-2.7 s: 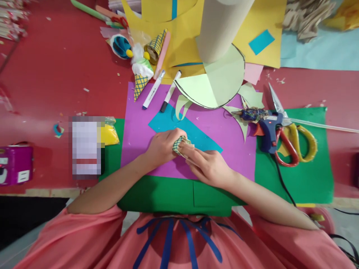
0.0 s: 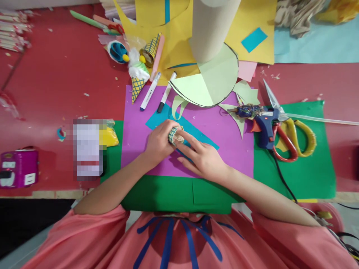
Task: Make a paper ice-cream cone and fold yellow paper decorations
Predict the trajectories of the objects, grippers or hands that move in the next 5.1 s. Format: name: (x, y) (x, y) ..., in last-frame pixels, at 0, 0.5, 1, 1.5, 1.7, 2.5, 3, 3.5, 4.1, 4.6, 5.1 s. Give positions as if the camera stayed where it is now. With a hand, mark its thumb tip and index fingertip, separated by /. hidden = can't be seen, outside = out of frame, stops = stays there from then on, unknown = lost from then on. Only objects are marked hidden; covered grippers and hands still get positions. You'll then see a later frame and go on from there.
left hand: (180, 133)/(180, 130) (182, 138)/(183, 124) (180, 134)/(181, 126) (179, 134)/(179, 131) (178, 134)/(178, 130) (183, 138)/(181, 131) (180, 135)/(183, 130) (183, 138)/(184, 133) (182, 138)/(183, 135) (182, 137)/(183, 134) (182, 140)/(187, 127)
right hand: (179, 157)/(172, 140) (183, 155)/(175, 138) (186, 154)/(177, 138) (185, 153)/(173, 140) (183, 156)/(171, 141) (184, 156)/(173, 143) (188, 153)/(175, 141) (184, 158)/(175, 143) (179, 159)/(172, 142) (183, 157)/(174, 145) (186, 155)/(176, 142)

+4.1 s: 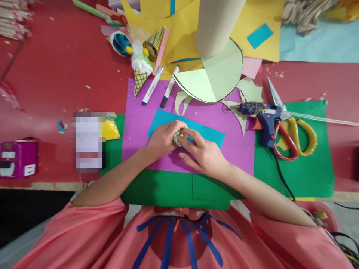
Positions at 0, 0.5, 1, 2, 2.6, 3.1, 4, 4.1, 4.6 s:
left hand: (184, 134)/(185, 130) (184, 132)/(185, 129) (184, 135)/(190, 122) (185, 133)/(185, 129) stops
right hand: (181, 154)/(174, 136) (185, 152)/(176, 140) (188, 150)/(179, 137) (183, 154)/(175, 140) stops

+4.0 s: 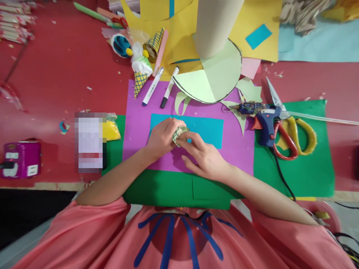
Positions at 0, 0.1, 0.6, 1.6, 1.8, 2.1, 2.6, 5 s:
pale green crosshatched paper cone: (179, 135) (179, 135) (180, 135) (173, 124) (164, 116) (165, 111) (131, 117) (131, 117)
large yellow paper offcut: (177, 37) (177, 37) (177, 37) (177, 37) (177, 37) (177, 37) (177, 37) (154, 32)
left hand: (187, 134)/(186, 129) (188, 134)/(185, 129) (185, 133)/(184, 129) (175, 130)/(173, 112) (169, 125)/(166, 107) (167, 118)/(167, 100) (146, 113)/(135, 76) (162, 70)/(143, 68)
right hand: (184, 156)/(175, 143) (184, 157)/(175, 143) (185, 155)/(174, 143) (199, 135)/(199, 139) (199, 134)/(202, 139) (204, 130)/(202, 134) (204, 164)/(196, 152) unknown

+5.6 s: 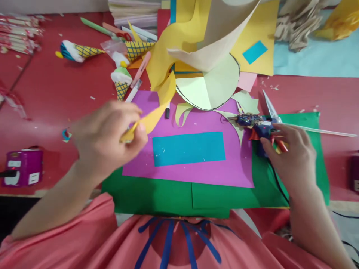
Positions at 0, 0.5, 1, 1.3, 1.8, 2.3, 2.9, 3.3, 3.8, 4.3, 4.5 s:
yellow paper strip: (153, 116) (204, 145) (202, 144) (209, 152) (213, 151) (213, 151) (210, 153) stops
left hand: (145, 124)/(140, 119) (191, 188)/(195, 169) (176, 154)/(182, 138) (171, 152)/(181, 139) (178, 161)/(187, 161) (181, 152)/(182, 152) (191, 169)/(197, 157) (190, 168)/(194, 154) (189, 170)/(197, 158) stops
right hand: (261, 139)/(270, 124) (261, 140)/(274, 123) (213, 167)/(206, 154) (192, 178)/(187, 171) (196, 171)/(189, 161) (191, 158)/(190, 163) (196, 150)/(197, 153) (197, 150)/(198, 154) (201, 147)/(202, 151) (204, 155)/(195, 145) (205, 158)/(196, 147)

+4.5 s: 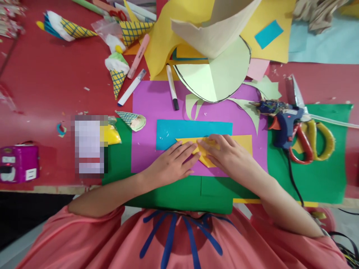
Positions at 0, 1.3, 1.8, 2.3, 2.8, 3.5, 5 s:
left hand: (191, 168)/(199, 154) (191, 170)/(200, 154) (190, 170)/(200, 154) (181, 168)/(186, 149) (182, 167)/(186, 149) (182, 167)/(186, 148) (179, 166)/(187, 149)
right hand: (209, 154)/(200, 143) (212, 153)/(200, 142) (203, 155)/(201, 141) (204, 157)/(202, 142) (204, 156)/(201, 141) (204, 156)/(201, 140) (210, 179)/(204, 166)

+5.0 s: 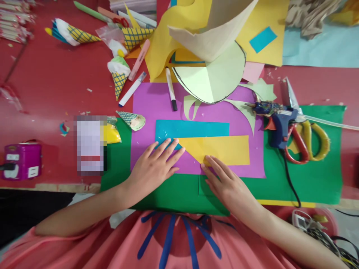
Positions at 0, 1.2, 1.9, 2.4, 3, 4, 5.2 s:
yellow paper strip: (217, 150) (216, 150) (199, 143) (195, 147) (191, 151) (193, 156) (197, 157)
left hand: (177, 164)/(185, 149) (189, 149)/(185, 148) (169, 110)/(163, 124) (183, 136)/(185, 121) (191, 139)/(189, 137) (179, 145)/(197, 145) (188, 142)/(195, 138)
right hand: (208, 178)/(201, 166) (201, 160)/(204, 162) (216, 133)/(218, 138) (211, 138)/(211, 143) (200, 138)/(196, 136) (198, 142)/(198, 142) (200, 139)/(197, 136)

